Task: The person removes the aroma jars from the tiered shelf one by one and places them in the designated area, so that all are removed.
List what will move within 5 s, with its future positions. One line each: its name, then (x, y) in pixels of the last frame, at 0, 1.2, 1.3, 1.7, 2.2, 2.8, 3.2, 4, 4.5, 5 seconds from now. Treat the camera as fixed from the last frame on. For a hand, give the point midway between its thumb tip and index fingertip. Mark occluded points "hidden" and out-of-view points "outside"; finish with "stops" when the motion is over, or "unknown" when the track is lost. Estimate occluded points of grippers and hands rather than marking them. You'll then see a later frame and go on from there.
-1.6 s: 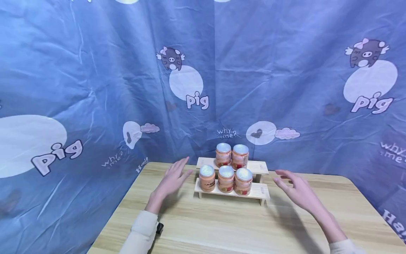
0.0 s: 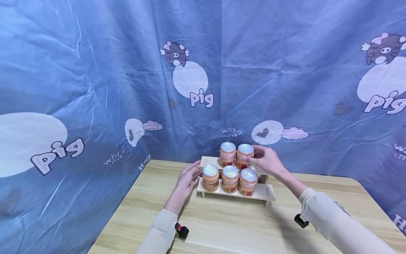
orange aroma jar: (245, 155) (261, 160) (266, 161) (286, 164) (316, 173) (344, 187) (354, 193) stops
right hand: (252, 154) (272, 156) (276, 158) (297, 162) (328, 173) (355, 186) (366, 193) (372, 188) (328, 169) (275, 157)

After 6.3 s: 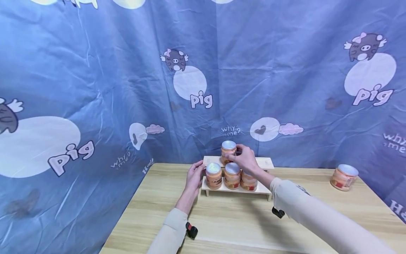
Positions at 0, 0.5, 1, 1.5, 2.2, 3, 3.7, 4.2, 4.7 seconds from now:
orange aroma jar: (228, 152) (229, 152) (231, 150) (241, 147) (275, 149) (315, 168) (318, 173) stops
right hand: (234, 152) (234, 152) (236, 151) (246, 148) (282, 149) (326, 169) (329, 174) (330, 179) (327, 165)

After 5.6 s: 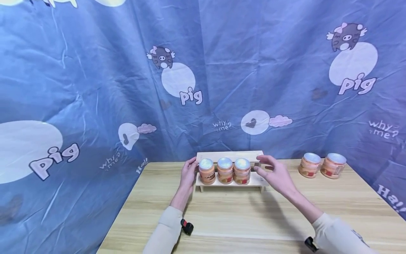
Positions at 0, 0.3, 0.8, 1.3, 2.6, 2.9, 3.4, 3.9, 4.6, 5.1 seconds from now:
orange aroma jar: (242, 171) (242, 171) (242, 170) (242, 171) (279, 156) (289, 158) (293, 167) (294, 171) stops
right hand: (261, 164) (253, 170) (246, 171) (247, 171) (287, 155) (297, 157) (300, 167) (300, 171) (307, 154) (283, 151)

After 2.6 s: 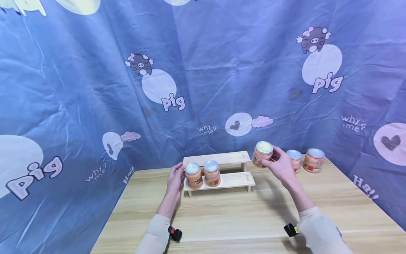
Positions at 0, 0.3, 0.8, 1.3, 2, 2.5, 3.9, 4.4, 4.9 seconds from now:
orange aroma jar: (262, 155) (272, 156) (277, 165) (278, 168) stops
right hand: (269, 153) (279, 155) (283, 164) (283, 168) (288, 151) (264, 150) (215, 169) (214, 170) (218, 169)

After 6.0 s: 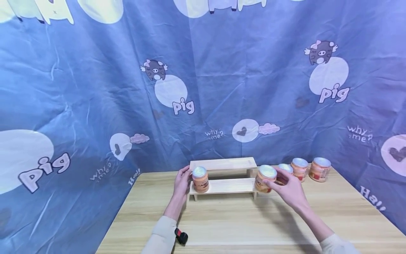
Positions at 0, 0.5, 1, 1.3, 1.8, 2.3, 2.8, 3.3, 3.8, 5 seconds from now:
orange aroma jar: (265, 179) (288, 183) (299, 183) stops
orange aroma jar: (200, 179) (200, 179) (200, 179) (200, 179) (200, 179) (200, 179) (200, 179) (200, 179) (200, 179) (214, 176)
right hand: (273, 175) (299, 181) (310, 179) (311, 179) (314, 177) (306, 165) (271, 160) (236, 167) (209, 176) (219, 177)

